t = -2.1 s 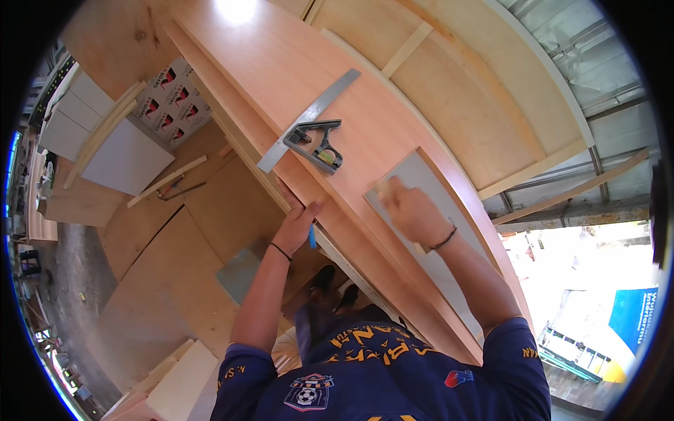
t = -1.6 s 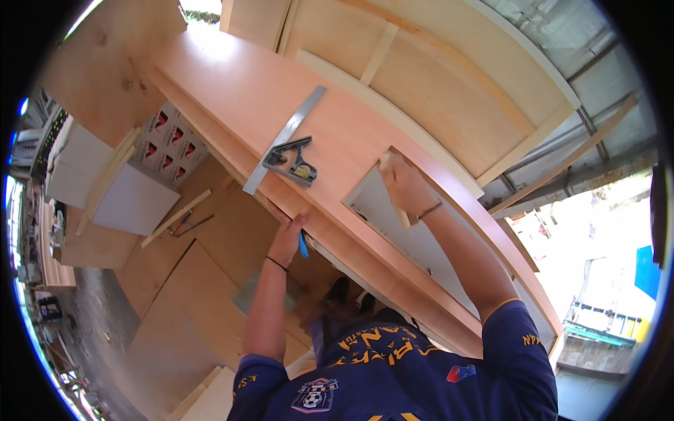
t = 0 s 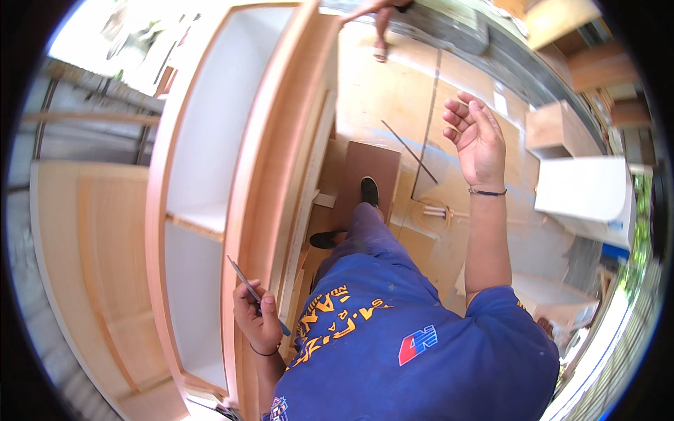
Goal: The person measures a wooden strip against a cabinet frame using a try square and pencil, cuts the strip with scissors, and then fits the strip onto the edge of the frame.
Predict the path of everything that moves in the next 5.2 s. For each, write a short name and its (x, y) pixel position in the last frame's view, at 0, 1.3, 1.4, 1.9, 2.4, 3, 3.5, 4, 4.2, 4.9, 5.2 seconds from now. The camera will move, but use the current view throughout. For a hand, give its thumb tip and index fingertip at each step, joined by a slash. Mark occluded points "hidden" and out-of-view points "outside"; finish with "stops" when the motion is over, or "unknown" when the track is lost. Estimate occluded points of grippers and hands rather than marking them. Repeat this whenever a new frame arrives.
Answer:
blue-handled scissors: (256, 296) (319, 228) (312, 223) hidden hidden (400, 163) (379, 174) (354, 196) (378, 157) (383, 179) (376, 229)
flexible wood veneer strip: (430, 221) (430, 221) (430, 221) (430, 221) (428, 225) (475, 179) (411, 102) (402, 132) (397, 136) (411, 131) (362, 127)
left hand: (268, 294)/(257, 282) (322, 237)/(309, 235) (315, 234)/(302, 230) (315, 224)/(307, 221) (342, 215)/(334, 210) (408, 169)/(409, 184) (392, 175)/(390, 183) (366, 204)/(368, 212) (394, 161)/(400, 164) (380, 132)/(392, 137) (354, 187)/(368, 190)
right hand: (476, 104)/(462, 94) (408, 242)/(405, 243) (402, 241)/(399, 243) (409, 234)/(412, 234) (408, 229)/(410, 228) (439, 156)/(432, 150) (443, 34)/(433, 23) (416, 59)/(404, 65) (393, 109)/(384, 118) (405, 88)/(392, 96) (366, 49)/(351, 54)

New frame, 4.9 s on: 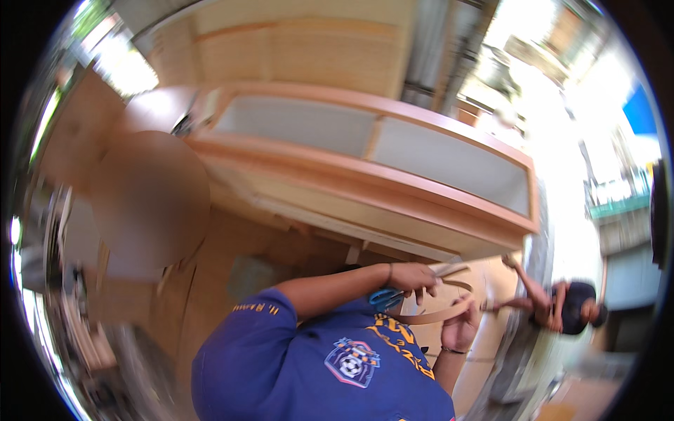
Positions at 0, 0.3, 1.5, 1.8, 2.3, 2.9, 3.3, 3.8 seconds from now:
blue-handled scissors: (400, 292) (359, 287) (309, 225) (288, 167) (332, 191) (193, 124) (185, 129) hidden
flexible wood veneer strip: (437, 314) (439, 275) (382, 284) (385, 259) (364, 265) (415, 251) (390, 251) (437, 236)
left hand: (440, 284)/(433, 297) (398, 266)/(392, 280) (321, 235)/(312, 222) (296, 170)/(282, 164) (347, 195)/(335, 185) (204, 108)/(194, 112) (180, 128)/(178, 123) (206, 77)/(204, 74)
right hand: (473, 302)/(466, 293) (499, 272)/(494, 261) (441, 325)/(437, 331) (466, 329)/(460, 332) (401, 325)/(404, 297) (431, 296)/(422, 298) (411, 278)/(401, 281) (433, 276)/(425, 266)

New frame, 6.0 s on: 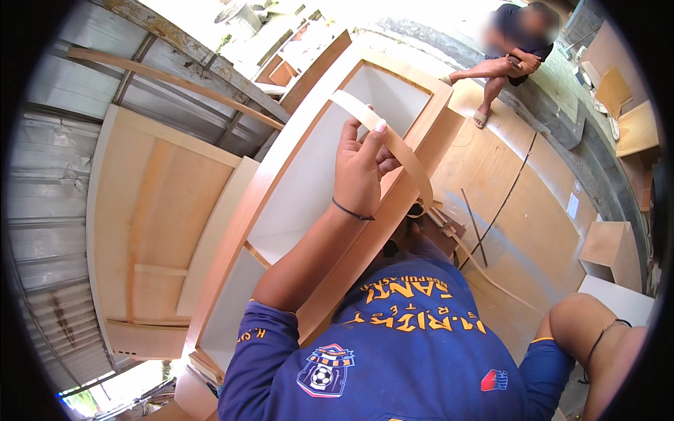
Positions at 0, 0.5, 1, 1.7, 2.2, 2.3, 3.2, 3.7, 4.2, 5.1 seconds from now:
flexible wood veneer strip: (398, 147) (430, 95) (434, 91) (431, 92) (430, 93) (431, 91) (431, 93) (432, 92) (421, 84) (423, 85)
dark green pencil: hidden (510, 116) (508, 133) (499, 146) (495, 145) (496, 143) (494, 145) (493, 145) (444, 125) (449, 116)
left hand: (382, 127)/(374, 112) (405, 75)/(397, 71) (414, 82)/(419, 86) (408, 78)/(390, 78) (403, 82)/(375, 81) (403, 81)/(370, 79) (409, 83)/(371, 69) stops

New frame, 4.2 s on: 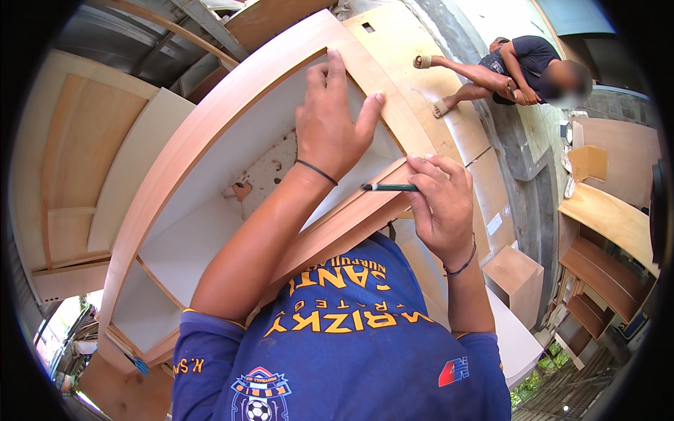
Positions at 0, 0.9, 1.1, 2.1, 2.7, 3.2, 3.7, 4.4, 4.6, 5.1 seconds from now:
flexible wood veneer strip: (395, 116) (397, 115) (398, 115) (395, 112) (392, 104) (393, 105) (394, 106) (384, 113) (379, 112) (376, 112)
dark green pencil: (395, 187) (407, 172) (407, 171) (481, 167) (462, 175) (458, 198) (446, 193) (463, 180) (453, 173) (450, 183)
left hand: (378, 100)/(332, 57) (381, 101)/(331, 57) (389, 111)/(331, 57) (400, 135)/(324, 56) (405, 137)/(329, 58) (405, 137)/(329, 55) (406, 138)/(329, 56) (396, 145)/(315, 57) (398, 148)/(312, 59) (399, 150)/(311, 59)
right hand: (415, 193)/(416, 180) (423, 178)/(425, 167) (424, 178)/(425, 166) (447, 167)/(456, 152) (432, 165)/(439, 154) (441, 162)/(441, 152) (425, 165)/(427, 154) (458, 168)/(454, 141) (429, 159)/(435, 152) (425, 172)/(431, 164)

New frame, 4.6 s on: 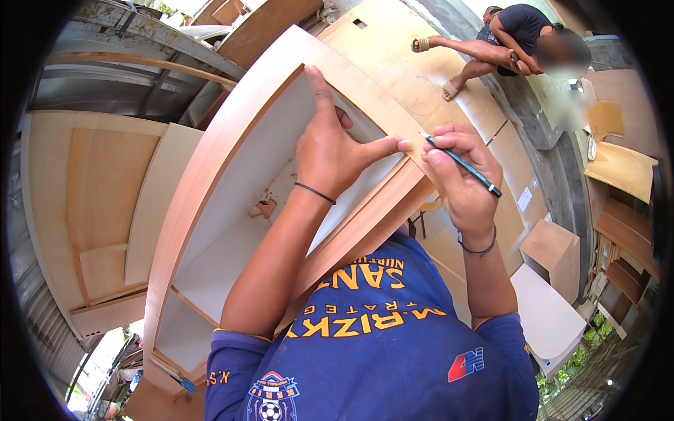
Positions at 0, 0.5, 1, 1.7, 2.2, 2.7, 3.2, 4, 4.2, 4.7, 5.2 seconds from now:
flexible wood veneer strip: (376, 114) (372, 114) (372, 113) (382, 114) (389, 115) (356, 211) (283, 377) (286, 375) (289, 377) (284, 377) (290, 373)
dark green pencil: (461, 164) (460, 174) (457, 176) (477, 200) (459, 194) (476, 268) (300, 374) hidden hidden hidden hidden
metal combination try square: hidden hidden hidden hidden hidden hidden (182, 379) (182, 379) (182, 379) (181, 371) (176, 361)
left hand: (402, 147)/(298, 75) (403, 148)/(297, 74) (397, 147)/(299, 72) (402, 147)/(302, 73) (408, 143)/(309, 72) (308, 244)/(256, 195) (283, 390)/(277, 376) (294, 380)/(293, 372) (299, 384)/(298, 375) (296, 385)/(296, 376) (303, 382)/(301, 373)
right hand: (434, 154)/(438, 145) (433, 167)/(437, 158) (432, 170)/(436, 161) (450, 167)/(449, 156) (431, 180)/(441, 158) (428, 260)/(434, 229) (297, 371)/(276, 369) (200, 381)/(189, 382) (192, 372)/(183, 375) (187, 367)/(180, 365) (185, 363)/(179, 359)

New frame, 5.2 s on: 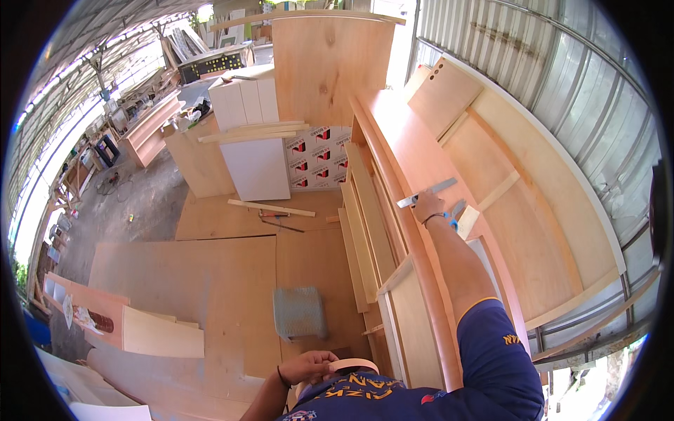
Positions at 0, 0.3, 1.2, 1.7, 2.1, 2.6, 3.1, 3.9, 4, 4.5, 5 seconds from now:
flexible wood veneer strip: (355, 363) (359, 364) (431, 360) (444, 377) (454, 369) (420, 375) (425, 398) (433, 414) (434, 414) (443, 415) (442, 415)
dark green pencil: hidden hidden (466, 395) (423, 402) (431, 397) outside outside outside outside outside outside
metal combination try square: (423, 197) (418, 175) (447, 380) (422, 386) (426, 377) (434, 391) (427, 411) (424, 419) (424, 420) (437, 420) (433, 419)
left hand: (333, 367)/(338, 365) (341, 366)/(346, 366) (424, 362)/(430, 354) (432, 389)/(443, 370) (440, 364)/(448, 361) (419, 372)/(424, 379) (424, 402)/(431, 400) (426, 410)/(427, 414) (427, 411)/(427, 415) (436, 414)/(433, 418) (433, 413)/(433, 416)
right hand: (412, 202)/(418, 198) (420, 183)/(424, 177) (447, 388)/(437, 389) (413, 390)/(410, 388) (433, 380)/(435, 373) (441, 406)/(431, 410) outside outside outside outside outside

